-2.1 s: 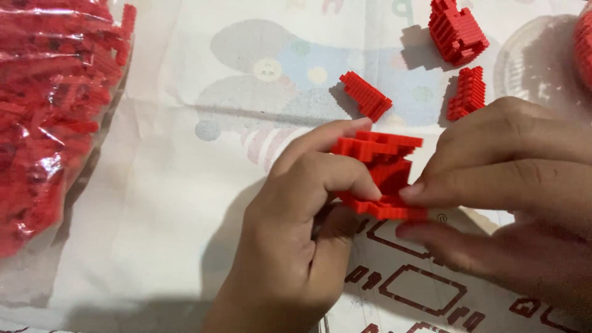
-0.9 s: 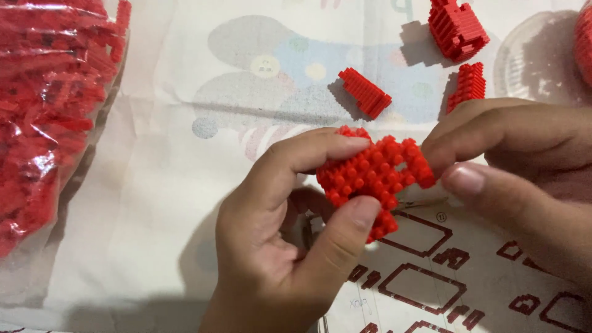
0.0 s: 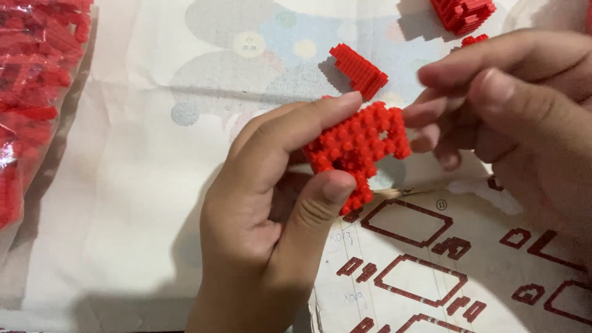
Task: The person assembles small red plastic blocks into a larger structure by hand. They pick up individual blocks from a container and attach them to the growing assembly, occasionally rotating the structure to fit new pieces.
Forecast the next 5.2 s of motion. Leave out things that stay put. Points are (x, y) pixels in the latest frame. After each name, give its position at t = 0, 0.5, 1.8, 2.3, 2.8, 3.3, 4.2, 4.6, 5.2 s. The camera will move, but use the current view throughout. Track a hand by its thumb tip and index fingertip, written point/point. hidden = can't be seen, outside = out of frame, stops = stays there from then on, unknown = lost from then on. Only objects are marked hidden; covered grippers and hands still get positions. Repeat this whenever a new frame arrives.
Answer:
red block assembly: (356, 150) (353, 149) (349, 143) (345, 154) (310, 160) (305, 154) (308, 154) (317, 156) (377, 149)
left hand: (355, 173)/(349, 106) (344, 159)/(345, 98) (350, 172)/(336, 113) (351, 193)/(336, 133) (307, 176)/(292, 135) (309, 177)/(292, 136) (311, 179)/(293, 140) (317, 188)/(301, 141) (438, 220)/(365, 107)
right hand: (490, 86)/(437, 73) (474, 100)/(437, 86) (549, 46)/(522, 55) outside outside outside outside outside outside

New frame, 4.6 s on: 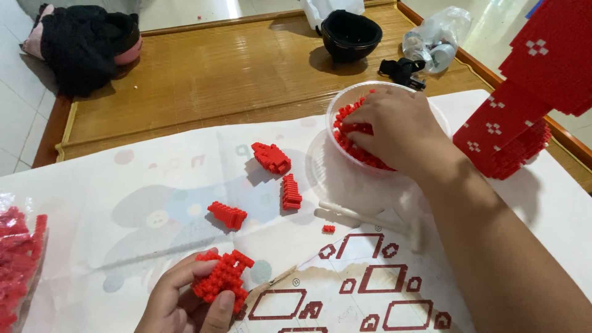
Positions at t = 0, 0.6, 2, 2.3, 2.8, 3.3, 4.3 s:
red block assembly: (223, 277) (202, 284) (199, 277) (200, 277) (199, 275) (205, 277) (212, 278)
small red block: hidden (325, 169) (293, 213) (291, 214) (293, 214) (281, 230) (263, 261)
left hand: (227, 301)/(210, 270) (232, 310)/(197, 264) (189, 291)/(201, 259) (191, 289)/(204, 258) (190, 288)/(206, 257) (196, 290)/(213, 262) (206, 292)/(222, 271)
right hand: (354, 136)/(347, 125) (334, 186)/(326, 148) (298, 211)/(288, 205) (297, 212)/(287, 207) (300, 215)/(289, 207) (291, 235)/(280, 219) (277, 264)/(260, 215)

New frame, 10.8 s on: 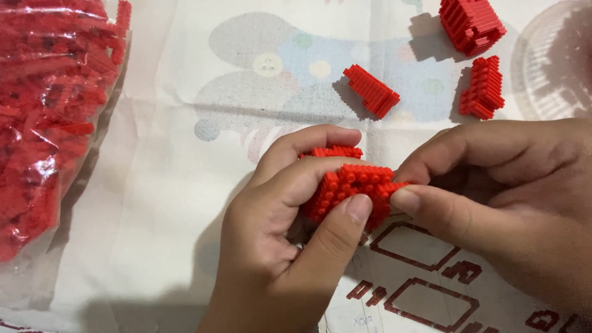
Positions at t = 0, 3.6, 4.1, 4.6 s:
red block assembly: (346, 185) (339, 207) (353, 207) (354, 202)
small red block: (395, 189) hidden hidden (404, 197)
left hand: (360, 211)/(377, 184) (383, 235)/(376, 202) (341, 218)/(371, 198) (357, 213)/(373, 204)

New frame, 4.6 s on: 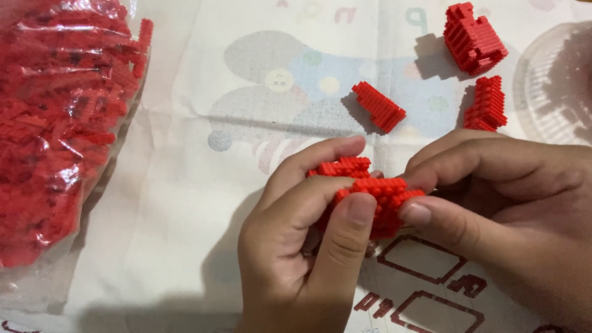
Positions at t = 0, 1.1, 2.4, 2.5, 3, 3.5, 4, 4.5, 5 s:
red block assembly: (363, 197) (369, 208) (378, 198) (378, 196) (377, 239) (400, 264) (407, 211) (403, 181) (411, 181)
left hand: (366, 206)/(379, 200) (369, 221)/(387, 216) (385, 226)/(389, 175) (386, 225)/(390, 178) (341, 217)/(377, 184) outside/(413, 217) (405, 297)/(352, 153) (373, 244)/(379, 224) (372, 249)/(380, 231)
right hand: (410, 216)/(404, 202) (408, 218)/(407, 216) (432, 207)/(413, 188) (430, 201)/(411, 189) (421, 248)/(420, 186) (450, 242)/(466, 195) (454, 212)/(493, 179) (427, 255)/(440, 215) (413, 245)/(428, 118)

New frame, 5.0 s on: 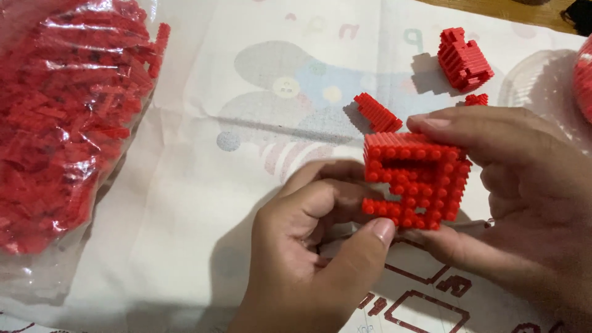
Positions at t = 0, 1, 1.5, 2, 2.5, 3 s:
red block assembly: (414, 180) (531, 95) (520, 105) stops
left hand: (381, 238)/(387, 223) (467, 92)/(477, 89) (469, 102)/(475, 97) (464, 115)/(475, 119) (464, 117)/(474, 122) (469, 114)/(473, 125)
right hand: (412, 241)/(429, 127) (533, 146)/outside (523, 140)/(559, 43) (515, 147)/(554, 52) (509, 150)/(553, 55) (504, 153)/(555, 54)

